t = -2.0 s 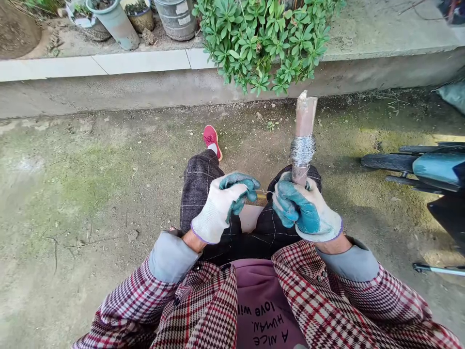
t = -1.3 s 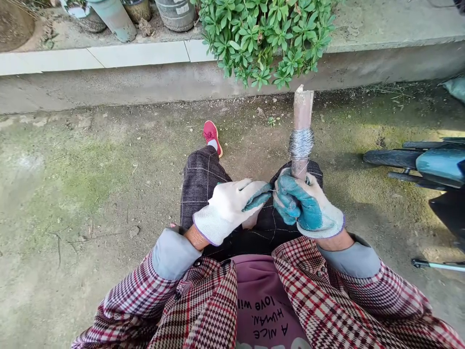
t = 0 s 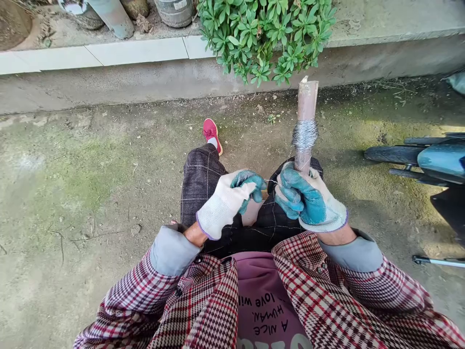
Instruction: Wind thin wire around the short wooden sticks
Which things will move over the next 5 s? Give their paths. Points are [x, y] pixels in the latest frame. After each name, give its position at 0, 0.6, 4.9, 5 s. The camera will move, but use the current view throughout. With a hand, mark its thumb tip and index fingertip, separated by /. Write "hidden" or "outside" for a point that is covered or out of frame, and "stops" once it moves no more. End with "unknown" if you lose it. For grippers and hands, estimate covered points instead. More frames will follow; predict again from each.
wooden stick with thick wire coil: [305, 133] [287, 141] hidden [267, 187]
left hand: [259, 182]/[261, 189] [257, 192]/[259, 191] [249, 187]/[249, 189] [250, 190]/[253, 191]
right hand: [281, 173]/[296, 187] [272, 175]/[284, 186] unknown

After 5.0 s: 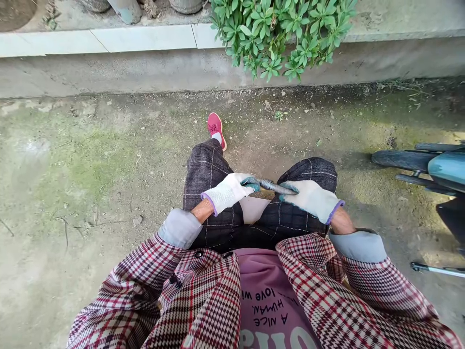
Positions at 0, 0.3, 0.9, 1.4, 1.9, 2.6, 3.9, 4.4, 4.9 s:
wooden stick with thick wire coil: [270, 186] [276, 172] [271, 178] [271, 173] [286, 158] [290, 158] hidden [288, 164] [268, 191]
left hand: [253, 188]/[256, 189] [258, 189]/[260, 192] [253, 188]/[258, 189] [261, 183]/[260, 185] [266, 178]/[266, 177] [261, 177]/[266, 169] [258, 189]/[254, 191] [260, 188]/[263, 187] [255, 189]/[254, 192]
right hand: [283, 197]/[286, 199] [282, 194]/[282, 191] [281, 195]/[285, 196] [279, 191]/[284, 195] [292, 170]/[283, 173] [295, 169]/[287, 174] unknown

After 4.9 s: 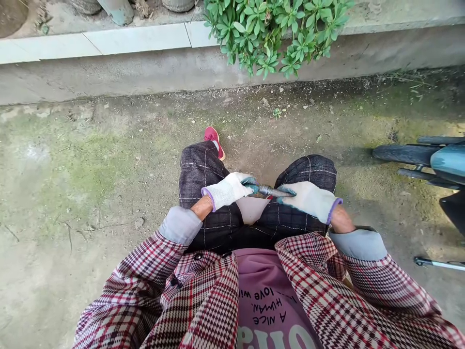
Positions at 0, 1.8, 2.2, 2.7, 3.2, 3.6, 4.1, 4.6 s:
wooden stick with thick wire coil: [267, 191] [259, 207] [269, 165] [257, 183] [253, 188] [258, 171] [260, 145] [257, 179]
left hand: [254, 190]/[253, 192] [253, 186]/[251, 188] [252, 181]/[259, 179] [250, 180]/[249, 180] [244, 180]/[245, 182] [245, 172]/[246, 170] [254, 165]/[255, 166] [250, 171]/[250, 169]
right hand: [281, 201]/[283, 199] [276, 213]/[274, 209] [277, 179]/[279, 179] [265, 191]/[265, 187] [267, 190]/[264, 187] [267, 176]/[267, 172] [262, 159]/[263, 161] [272, 184]/[268, 183]

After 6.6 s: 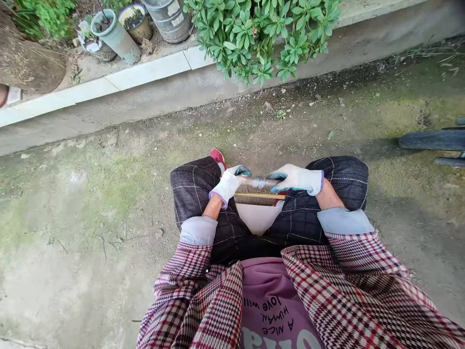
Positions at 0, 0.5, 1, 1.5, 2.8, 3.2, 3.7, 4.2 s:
wooden stick with thick wire coil: [260, 183] [261, 182] [260, 163] [259, 156] [276, 138] [275, 139] [274, 139] [292, 143]
short wooden stick with a few wire turns: hidden hidden [242, 184] [253, 176] [235, 157] [231, 158] stops
left hand: [249, 176]/[248, 176] [249, 181]/[251, 180] [254, 173]/[252, 170] [261, 164]/[257, 166] [246, 159]/[237, 157] [236, 154]/[236, 155] [232, 147]/[236, 152] [239, 156]/[239, 157]
right hand: [272, 189]/[271, 186] [275, 187]/[273, 186] [263, 174]/[268, 177] [270, 165]/[266, 157] [276, 142]/[280, 146] [275, 145]/[275, 149] [272, 143]/[275, 148] [292, 152]/[292, 158]

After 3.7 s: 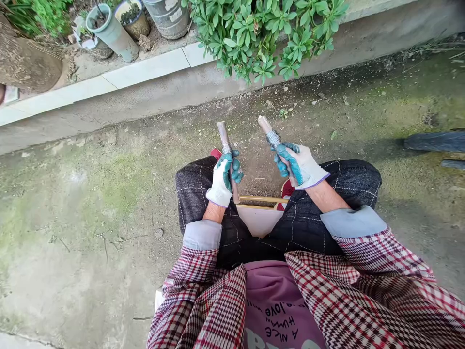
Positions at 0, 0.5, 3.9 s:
wooden stick with thick wire coil: [275, 142] [294, 148] [372, 222]
short wooden stick with a few wire turns: [228, 161] [229, 163] [252, 191]
left hand: [232, 150]/[236, 155] [238, 162]/[239, 162] [239, 197]/[264, 191]
right hand: [274, 146]/[277, 151] [294, 158]/[294, 164] [283, 216]/[285, 214]

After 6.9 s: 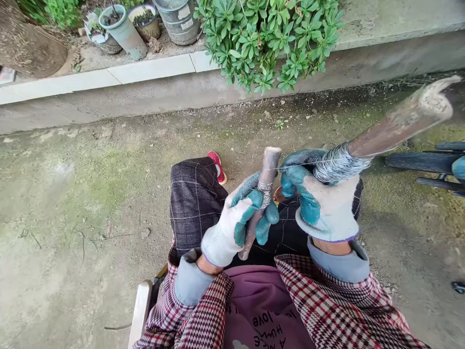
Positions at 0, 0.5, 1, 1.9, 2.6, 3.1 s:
wooden stick with thick wire coil: [360, 150] [328, 151] [317, 155] hidden [350, 171] [356, 171]
short wooden stick with a few wire turns: [261, 199] [260, 183] [254, 197] [249, 195] [245, 227] [254, 201]
left hand: [255, 195]/[271, 184] [260, 185]/[253, 165] [258, 187]/[264, 176] [265, 191]/[261, 197] [262, 197]/[263, 208] [275, 199]/[261, 211]
right hand: [286, 168]/[293, 165] [275, 181]/[282, 177] [269, 184]/[279, 186] unknown

